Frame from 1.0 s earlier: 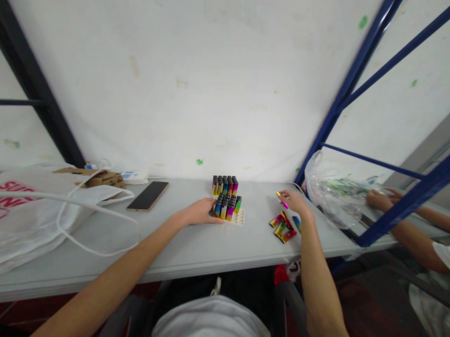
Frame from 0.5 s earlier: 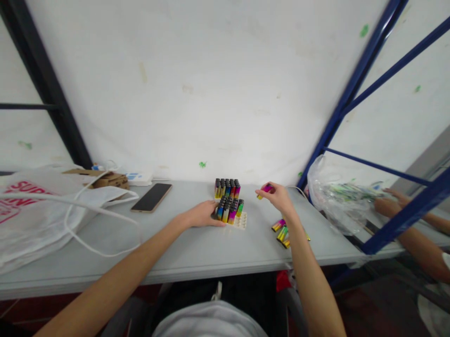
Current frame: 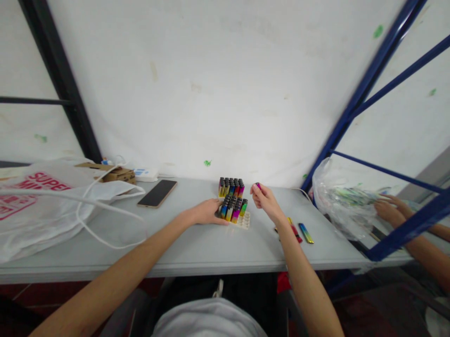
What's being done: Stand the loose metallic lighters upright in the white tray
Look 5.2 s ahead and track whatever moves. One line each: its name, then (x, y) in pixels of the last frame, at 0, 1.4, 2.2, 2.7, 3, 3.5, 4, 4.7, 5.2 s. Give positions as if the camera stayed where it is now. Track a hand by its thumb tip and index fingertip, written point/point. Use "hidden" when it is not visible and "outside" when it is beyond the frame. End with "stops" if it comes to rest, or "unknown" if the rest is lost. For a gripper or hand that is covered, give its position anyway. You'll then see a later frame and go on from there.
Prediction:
purple-gold lighter: (258, 188) (254, 203) (244, 210) stops
red-gold lighter: (295, 231) (295, 231) (295, 231) (295, 231) (295, 231) (295, 231) (287, 214) (288, 184) (256, 189)
right hand: (253, 185)/(254, 195) (248, 197)/(253, 205) (245, 209)/(245, 209) (244, 207)/(246, 208) (258, 199)/(259, 201) (291, 225)/(290, 217) (288, 219)/(287, 214) (288, 175)/(283, 179) (250, 185)/(254, 198)

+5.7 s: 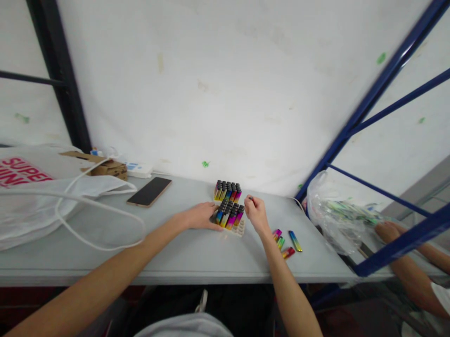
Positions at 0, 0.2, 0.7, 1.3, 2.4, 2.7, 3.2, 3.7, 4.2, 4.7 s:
red-gold lighter: (250, 197) (249, 197) (240, 223) (237, 219) (238, 217) (237, 219) (236, 219) (237, 219) (237, 220) hidden
purple-gold lighter: (277, 234) (277, 234) (277, 234) (277, 234) (274, 231) (265, 212) (262, 198) (256, 203) (257, 203) (245, 220)

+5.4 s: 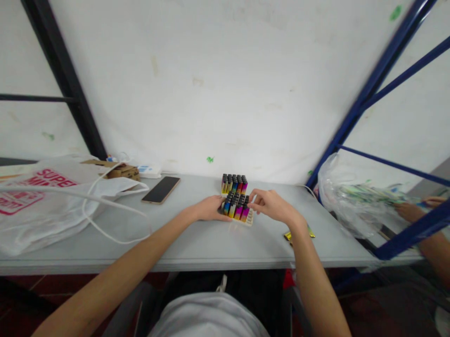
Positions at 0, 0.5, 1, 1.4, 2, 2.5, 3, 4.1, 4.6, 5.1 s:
green-gold lighter: (292, 231) (292, 231) (292, 231) (291, 232) (270, 211) (271, 212) (265, 202) (260, 188) (257, 186) (249, 198)
blue-gold lighter: (310, 231) (310, 231) (314, 234) (307, 238) hidden hidden hidden (281, 213) (281, 213) hidden
red-gold lighter: (299, 240) (299, 240) (299, 240) (298, 239) (285, 222) (276, 210) (280, 232) stops
right hand: (249, 204)/(250, 204) (299, 209)/(301, 206) (310, 225)/(309, 224) (305, 225)/(305, 228) (266, 213)/(265, 208) (267, 209)/(266, 205) (263, 206)/(265, 206) (252, 186)/(257, 199) (250, 185)/(252, 193) (247, 199)/(251, 206)

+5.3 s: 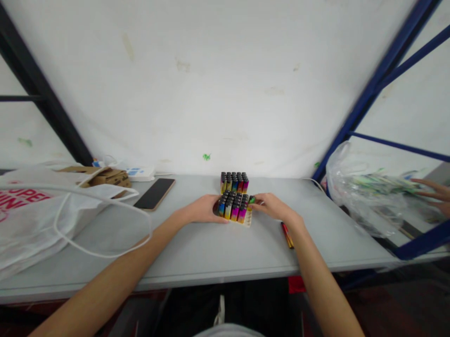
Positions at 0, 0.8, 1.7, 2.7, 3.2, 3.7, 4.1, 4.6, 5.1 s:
blue-gold lighter: hidden (284, 210) (271, 185) (269, 184) (255, 204) (250, 204) stops
red-gold lighter: (288, 235) (288, 235) (288, 235) (288, 235) (288, 235) (288, 235) (288, 235) (282, 213) (258, 188)
right hand: (249, 205)/(252, 210) (280, 211)/(281, 205) (263, 178)/(268, 194) (263, 184)/(260, 191) (252, 206)/(258, 213) (250, 210)/(258, 219) (267, 209)/(271, 207) (273, 210)/(273, 204) (259, 180)/(255, 183)

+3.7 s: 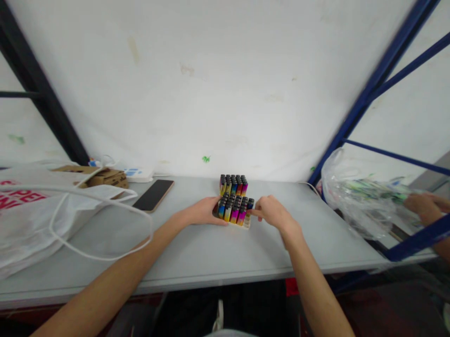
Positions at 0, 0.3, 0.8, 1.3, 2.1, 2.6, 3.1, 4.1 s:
white tray of lighters: (234, 212) (234, 210) (234, 211) (233, 211) (233, 212) (234, 211) (232, 212) (231, 203)
purple-gold lighter: (241, 216) (241, 217) (241, 217) (241, 217) (241, 217) (241, 217) (241, 217) (240, 203)
red-gold lighter: (285, 238) (285, 238) (280, 216) (259, 191) (260, 193) (258, 193) (251, 209) (247, 199)
left hand: (227, 226)/(229, 204) (228, 226)/(229, 205) (228, 226)/(229, 205) (227, 226)/(230, 204) (228, 227)/(229, 204) (228, 226)/(231, 203) (227, 226)/(230, 203) (229, 213)/(220, 201)
right hand: (248, 213)/(256, 222) (265, 212)/(269, 210) (271, 213)/(271, 207) (259, 183)/(254, 186) (251, 190)/(256, 202) (251, 193)/(255, 202) (250, 208)/(255, 216) (246, 219)/(253, 223)

